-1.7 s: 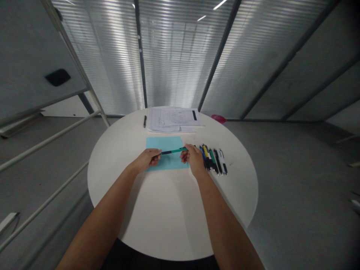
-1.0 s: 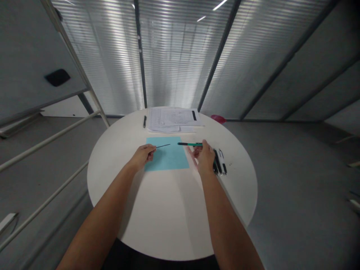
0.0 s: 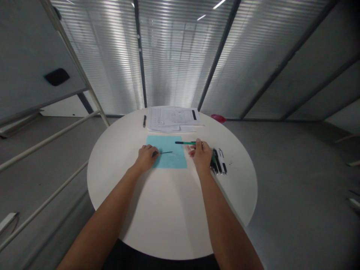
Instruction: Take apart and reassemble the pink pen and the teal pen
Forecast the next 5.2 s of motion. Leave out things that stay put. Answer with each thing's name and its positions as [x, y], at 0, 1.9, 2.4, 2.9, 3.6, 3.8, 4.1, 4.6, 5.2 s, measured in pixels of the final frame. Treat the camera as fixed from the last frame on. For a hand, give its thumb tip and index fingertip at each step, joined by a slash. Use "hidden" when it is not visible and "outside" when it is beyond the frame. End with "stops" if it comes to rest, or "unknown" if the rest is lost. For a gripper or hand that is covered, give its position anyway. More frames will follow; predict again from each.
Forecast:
teal pen barrel with black grip: [188, 143] hidden [182, 143] [181, 145] [177, 149] [177, 149] [176, 150] [168, 153] [180, 147]
left hand: [159, 154]/[159, 154] [159, 151]/[162, 149] [171, 159]/[171, 159] [165, 150]/[166, 148] [164, 148]/[165, 148] [164, 148]/[165, 148] [165, 149]/[163, 148] [158, 143]/[156, 144] [145, 140]/[147, 139]

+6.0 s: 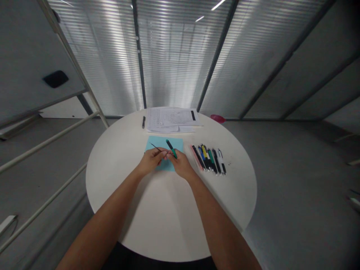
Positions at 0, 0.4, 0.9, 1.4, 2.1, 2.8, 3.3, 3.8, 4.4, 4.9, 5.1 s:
thin ink refill: [157, 148] [142, 140] [146, 141] [160, 146] hidden hidden hidden hidden hidden hidden hidden
left hand: [165, 152]/[168, 152] [151, 139]/[155, 142] [155, 142]/[157, 145] [163, 149]/[166, 146] [150, 152]/[151, 149] [157, 146]/[158, 145] [157, 146]/[158, 145] [158, 147]/[158, 146] [161, 149]/[161, 149] [163, 151]/[163, 148] [153, 148]/[153, 143]
right hand: [168, 153]/[168, 156] [169, 153]/[169, 158] [168, 154]/[169, 159] [167, 155]/[166, 157] [174, 152]/[173, 150] [172, 155]/[171, 152] stops

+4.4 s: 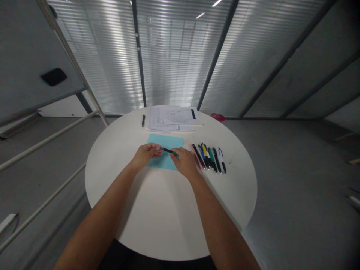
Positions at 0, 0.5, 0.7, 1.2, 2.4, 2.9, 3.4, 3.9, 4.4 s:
small dark pen tip cone: hidden hidden hidden [142, 153] [157, 146] [159, 147] hidden hidden hidden
left hand: [161, 148]/[160, 148] [163, 149]/[163, 147] [152, 147]/[153, 141] [145, 156]/[144, 154] [157, 144]/[157, 147] [159, 145]/[158, 147] stops

